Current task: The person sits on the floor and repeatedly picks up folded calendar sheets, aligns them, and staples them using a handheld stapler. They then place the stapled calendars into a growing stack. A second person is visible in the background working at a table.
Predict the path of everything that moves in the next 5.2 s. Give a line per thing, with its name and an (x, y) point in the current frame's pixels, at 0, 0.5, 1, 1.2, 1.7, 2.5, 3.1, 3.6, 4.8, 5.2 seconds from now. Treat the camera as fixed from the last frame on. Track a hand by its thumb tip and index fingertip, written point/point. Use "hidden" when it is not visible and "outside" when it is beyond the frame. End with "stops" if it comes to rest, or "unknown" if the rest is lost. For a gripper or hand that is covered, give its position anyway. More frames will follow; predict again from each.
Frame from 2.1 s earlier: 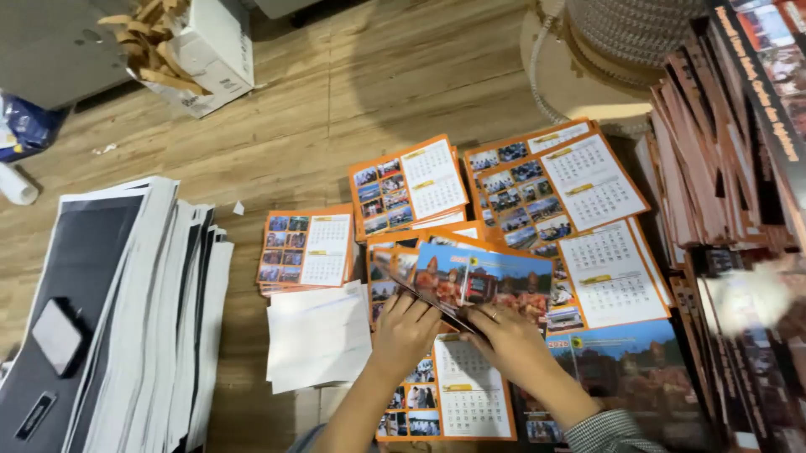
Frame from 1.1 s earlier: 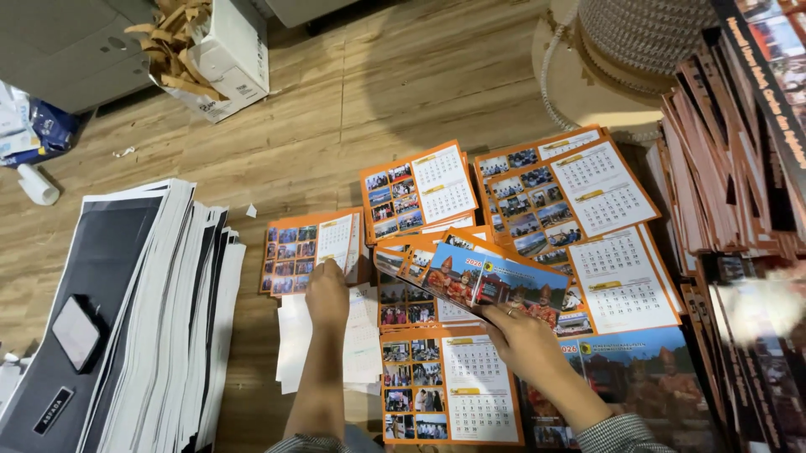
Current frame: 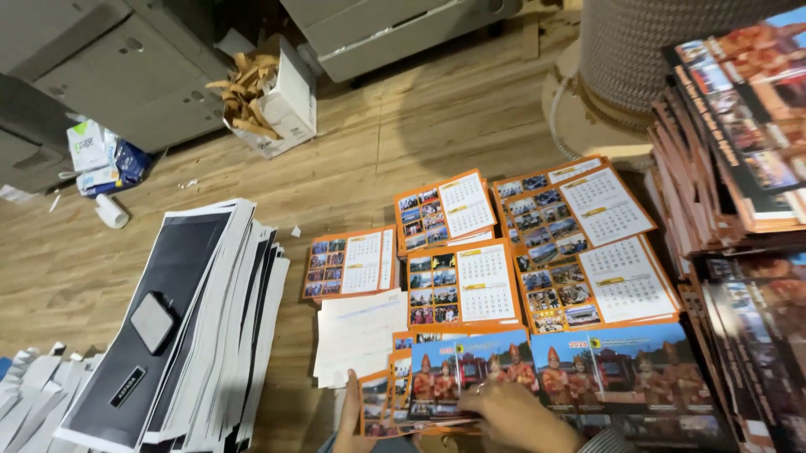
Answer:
calendar set with blue cover: (463, 377) (470, 377) (497, 375) (479, 382) (475, 386) outside stops
calendar set with blue cover: (617, 377) (617, 377) (617, 377) (617, 377) (617, 377) (617, 377) (619, 389) (608, 379) (671, 208) (608, 232)
left hand: (348, 364)/(352, 388) (430, 402)/(424, 392) (449, 399)/(438, 380) (432, 394)/(425, 377) (432, 395)/(408, 358) (421, 385)/(409, 355) (433, 387)/(428, 361) (436, 388)/(437, 368) (453, 387)/(443, 360) (568, 336)/(559, 301)
right hand: (483, 423)/(457, 410) (465, 446)/(446, 423) (557, 374)/(569, 362) (549, 379)/(554, 373) (536, 389)/(530, 364) outside (635, 448)/(586, 383) (640, 400)/(652, 397) (709, 278)/(726, 262) (641, 277)/(623, 248)

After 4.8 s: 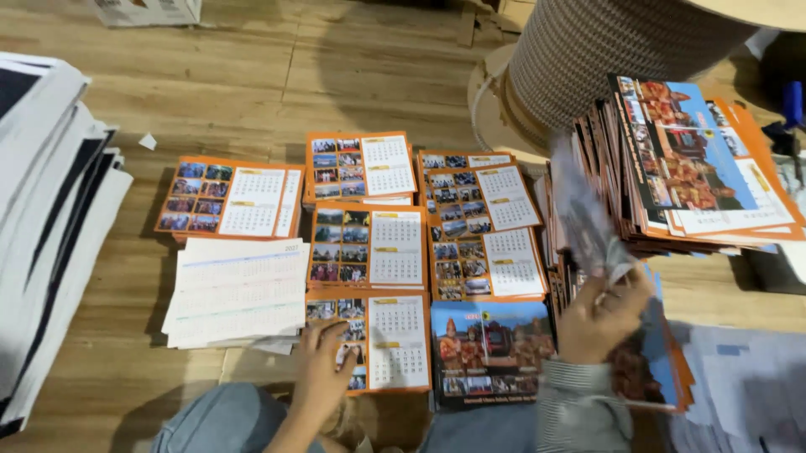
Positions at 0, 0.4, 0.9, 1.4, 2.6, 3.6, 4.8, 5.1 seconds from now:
calendar set with blue cover: (586, 214) (576, 196) (549, 233) (569, 265) (543, 217) (574, 186) (529, 221) (540, 221)
left hand: (356, 353)/(348, 325) (470, 309)/(467, 278) (473, 279)/(479, 274) (463, 212)/(452, 195) (362, 207)/(351, 182) (426, 239)/(434, 222) (348, 285)/(367, 270) (374, 288)/(371, 281)
right hand: (605, 273)/(622, 263) (543, 266)/(538, 240) (489, 287)/(480, 279) (523, 315)/(519, 315) (494, 280)/(495, 267) (522, 287)/(522, 245) (488, 278)/(491, 259) (494, 275)/(493, 259)

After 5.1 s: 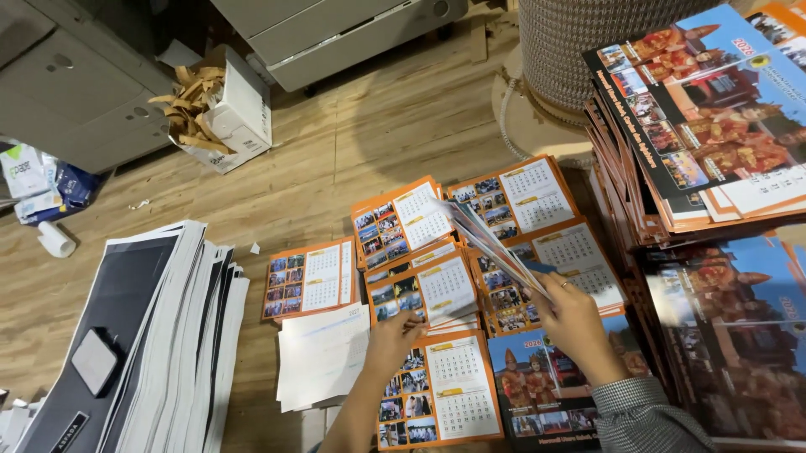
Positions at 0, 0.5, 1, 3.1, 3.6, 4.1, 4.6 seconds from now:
calendar set with blue cover: (494, 249) (496, 248) (442, 328) (408, 406) (394, 392) (407, 392) (424, 394)
left hand: (424, 330)/(421, 323) (421, 341)/(413, 340) (445, 364)/(444, 357) (314, 409)/(372, 434) (358, 403)/(350, 392) (379, 413)/(368, 394) (393, 406)/(376, 386)
right hand: (530, 295)/(530, 276) (529, 294)/(529, 274) (470, 371)/(460, 350) (461, 430)/(414, 421) (433, 407)/(457, 318) (467, 375)/(471, 364) (478, 394)/(462, 382)

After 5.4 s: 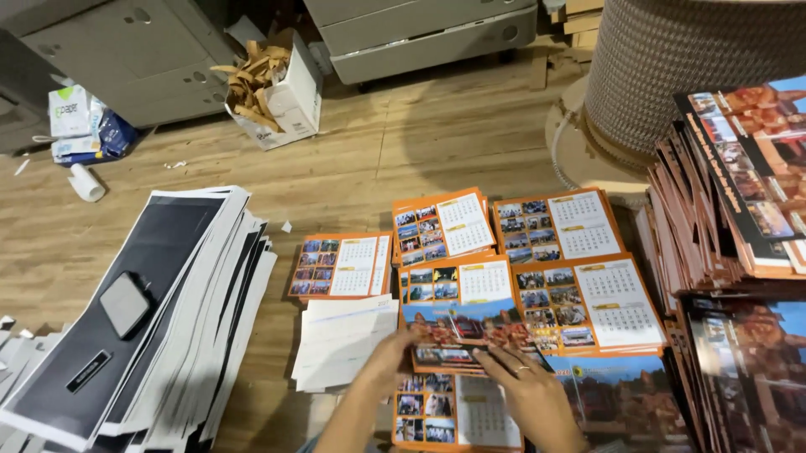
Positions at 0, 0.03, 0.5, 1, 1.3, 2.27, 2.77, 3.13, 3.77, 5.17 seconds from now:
calendar set with blue cover: (466, 333) (467, 331) (465, 320) (472, 305) (535, 287) (437, 407) (450, 399) (457, 390) (530, 354) (456, 408)
orange calendar page: (334, 267) (334, 267) (337, 266) (349, 261) (417, 346) hidden hidden hidden hidden hidden
white year-overview sheet: (344, 341) (344, 341) (344, 341) (344, 341) (344, 341) (344, 341) (342, 339) (348, 337) (402, 389) hidden
left hand: (413, 325)/(427, 336) (406, 311)/(426, 336) (372, 292)/(360, 288) (371, 273)/(368, 275) (458, 386)/(451, 363) (389, 390)/(398, 379) (366, 379)/(364, 367) (322, 391)/(338, 375) (394, 440)/(394, 434) (386, 415)/(381, 410)
right hand: (521, 384)/(476, 351) (523, 379)/(482, 348) (520, 367)/(508, 334) (537, 361)/(528, 339) (561, 339)/(561, 329) outside/(430, 418) (472, 441)/(466, 416) (478, 425)/(488, 404) (527, 401)/(538, 387) (521, 410)/(536, 392)

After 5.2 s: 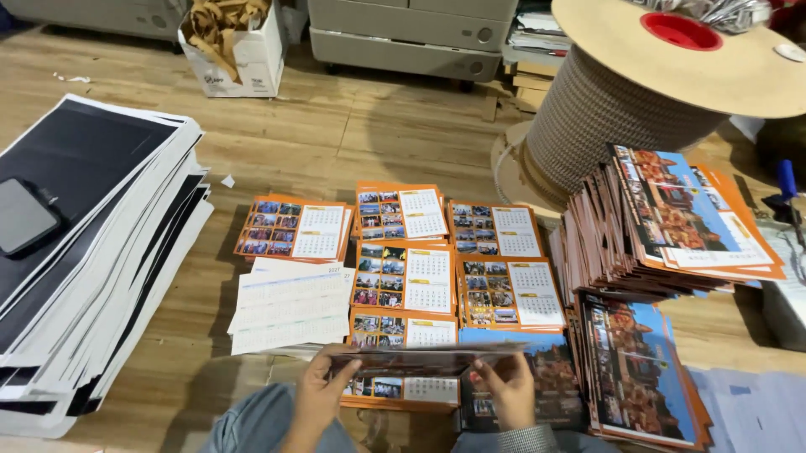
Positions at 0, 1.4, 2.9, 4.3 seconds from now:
calendar set with blue cover: (426, 359) (674, 396) (642, 368) (642, 368)
calendar set with blue cover: (542, 384) (542, 384) (520, 360) (507, 296)
left hand: (357, 364)/(352, 359) (362, 358)/(352, 336) (494, 354)/(505, 345) (497, 306)/(497, 303)
right hand: (476, 364)/(487, 351) outside (530, 331)/(528, 294) (507, 308)/(513, 309)

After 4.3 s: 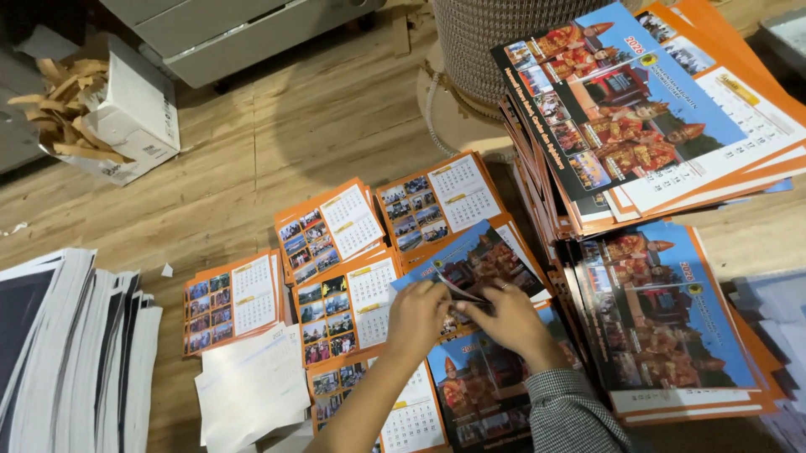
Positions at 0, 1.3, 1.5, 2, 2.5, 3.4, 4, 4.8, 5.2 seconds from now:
calendar set with blue cover: (469, 277) (483, 244) (490, 244) (418, 310) (351, 411) (362, 417) (478, 295) (415, 330) (419, 324)
left hand: (449, 305)/(447, 303) (415, 253)/(423, 247) (420, 258)/(426, 260) (401, 327)/(403, 312) (347, 450)/(356, 425) (350, 441)/(336, 434) (349, 348)/(346, 320) (383, 358)/(384, 358) (328, 269)/(317, 250)
right hand: (459, 306)/(477, 294) (524, 282)/(523, 259) (527, 290)/(511, 246) (455, 316)/(450, 307) (397, 429)/(360, 414) outside/(394, 417) (496, 306)/(503, 318) (411, 376)/(426, 345) (427, 362)/(431, 341)

